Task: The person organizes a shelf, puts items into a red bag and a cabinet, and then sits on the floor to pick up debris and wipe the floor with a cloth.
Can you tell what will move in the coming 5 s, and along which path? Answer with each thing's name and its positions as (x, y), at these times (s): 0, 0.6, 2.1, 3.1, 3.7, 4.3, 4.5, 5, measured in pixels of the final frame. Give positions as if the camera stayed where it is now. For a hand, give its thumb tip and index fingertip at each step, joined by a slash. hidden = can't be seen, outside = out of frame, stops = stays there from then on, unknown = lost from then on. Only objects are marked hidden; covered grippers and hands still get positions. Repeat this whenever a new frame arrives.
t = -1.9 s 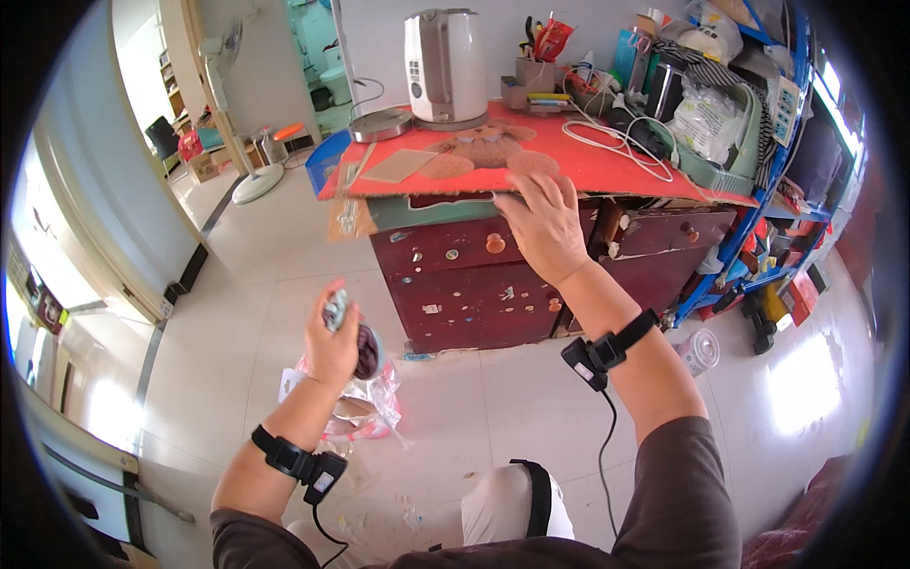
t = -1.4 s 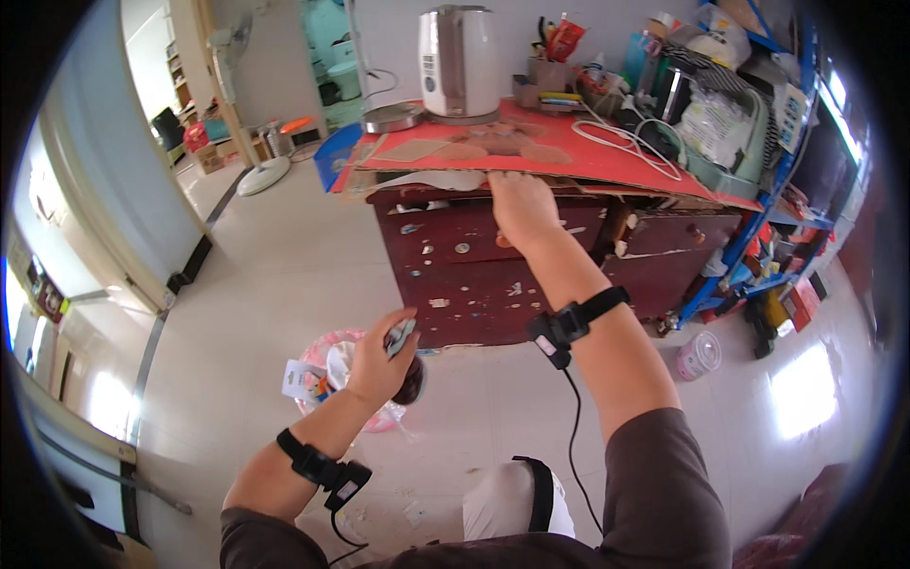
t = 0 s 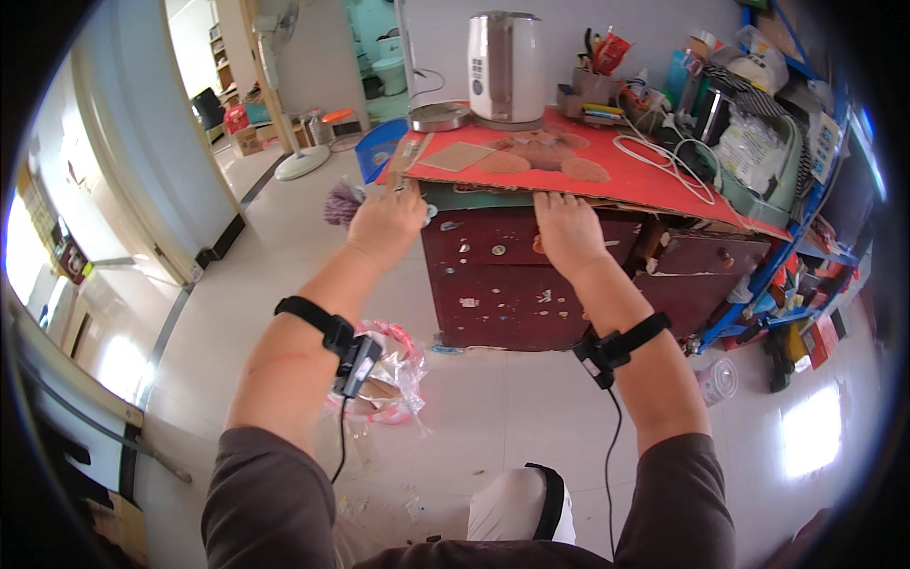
purple striped cloth: (344, 205) (333, 175) (323, 192) (341, 374) (407, 453) (425, 466) stops
clear plastic sheet: (343, 450) (343, 450) (343, 450) (343, 450) (343, 450) (329, 445) (316, 449) (253, 434)
flat green mat: (476, 198) (469, 177) hidden hidden hidden hidden hidden hidden
left hand: (408, 212)/(410, 204) (397, 183)/(398, 178) (384, 180)/(395, 167) (305, 366)/(320, 361) (320, 482)/(297, 485) (317, 482)/(306, 481) (287, 472)/(281, 457) (260, 457)/(255, 422)
right hand: (544, 215)/(544, 200) (536, 205)/(534, 191) (519, 193)/(516, 173) (353, 397)/(337, 371) (416, 458)/(415, 450) (411, 464)/(409, 437) (373, 451)/(391, 433) (300, 420)/(303, 436)

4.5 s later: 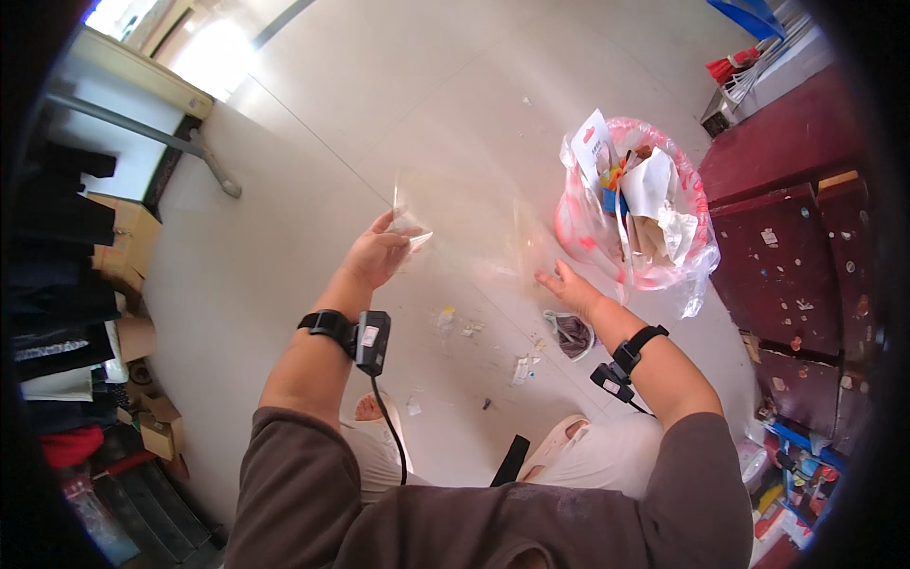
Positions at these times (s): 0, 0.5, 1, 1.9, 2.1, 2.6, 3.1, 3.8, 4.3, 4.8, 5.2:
purple striped cloth: (570, 334) (570, 334) (570, 334) (570, 334) (570, 334) (570, 334) (570, 334) (570, 334) (565, 325) (596, 282) (665, 305)
pink trash bin with liner: (636, 206) (636, 206) (636, 206) (630, 206) (627, 197) (627, 197) (629, 202) (630, 202) (630, 202) (630, 202) (662, 206)
clear plastic sheet: (469, 235) (490, 228) (671, 141) (617, 199) (619, 185) (630, 185) (619, 188) (750, 193) stops
left hand: (405, 243)/(402, 214) (442, 258)/(465, 181) (609, 180)/(615, 122) (579, 230)/(579, 231) (566, 230)/(573, 221) (553, 233)/(547, 218) (567, 142)/(567, 152) (510, 219)/(504, 210) (459, 318)/(456, 312) (507, 266)/(511, 267) (613, 207)/(615, 213)
right hand: (537, 278)/(555, 262) (556, 226)/(496, 226) (734, 170)/(727, 147) (621, 211)/(623, 207) (630, 222)/(630, 215) (647, 207)/(650, 174) (624, 222)/(612, 187) (633, 286)/(629, 271) (585, 331)/(574, 320) (602, 285)/(597, 284) (659, 322)/(658, 307)

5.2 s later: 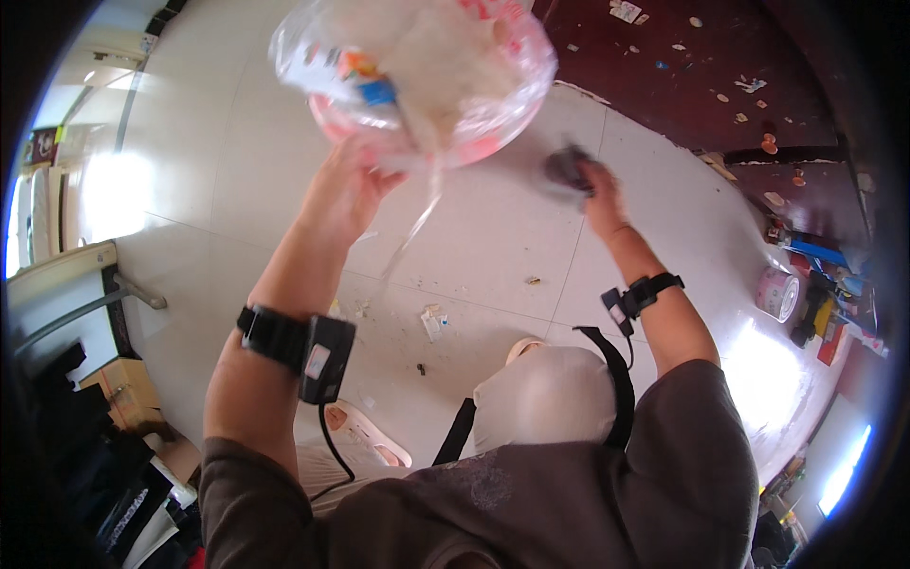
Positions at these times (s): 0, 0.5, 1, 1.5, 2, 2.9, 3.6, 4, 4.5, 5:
purple striped cloth: (569, 169) (420, 221) (348, 223) (362, 62) (318, 57) (355, 306) (358, 334) (294, 265) (360, 358) (344, 319)
left hand: (359, 128)/(385, 126) (357, 248)/(353, 232) (310, 304)/(275, 289) (319, 293)/(282, 262) (318, 298)/(283, 269) (290, 309)/(269, 285) (374, 395)/(352, 384) (405, 347)/(371, 358) (424, 382)/(425, 372) (391, 367)/(383, 359)
right hand: (574, 191)/(563, 175) (458, 226)/(429, 206) (380, 215)/(356, 202) (384, 76)/(378, 58) (339, 65)/(328, 56) (376, 274)/(357, 289) (377, 314)/(366, 331) (317, 245)/(296, 250) (389, 349)/(385, 358) (365, 300)/(355, 312)

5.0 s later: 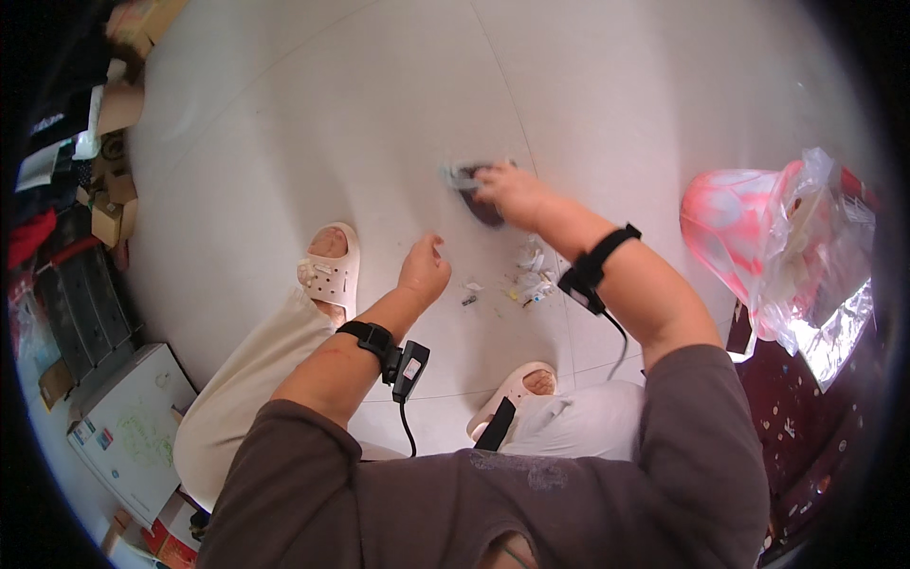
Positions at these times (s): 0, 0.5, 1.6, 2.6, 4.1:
purple striped cloth: (479, 191) (629, 268) (662, 304) stops
pile of paper scraps: (530, 279) (541, 287) (814, 267) (541, 289) (796, 279)
left hand: (439, 260)/(439, 245) (493, 313)/(489, 267) (803, 288)/(813, 254) (509, 276)/(525, 240) (778, 297)/(787, 279)
right hand: (502, 197)/(479, 192) (640, 295)/(639, 262) (810, 296)/(825, 277) (595, 263)/(591, 231) (785, 305)/(802, 282)

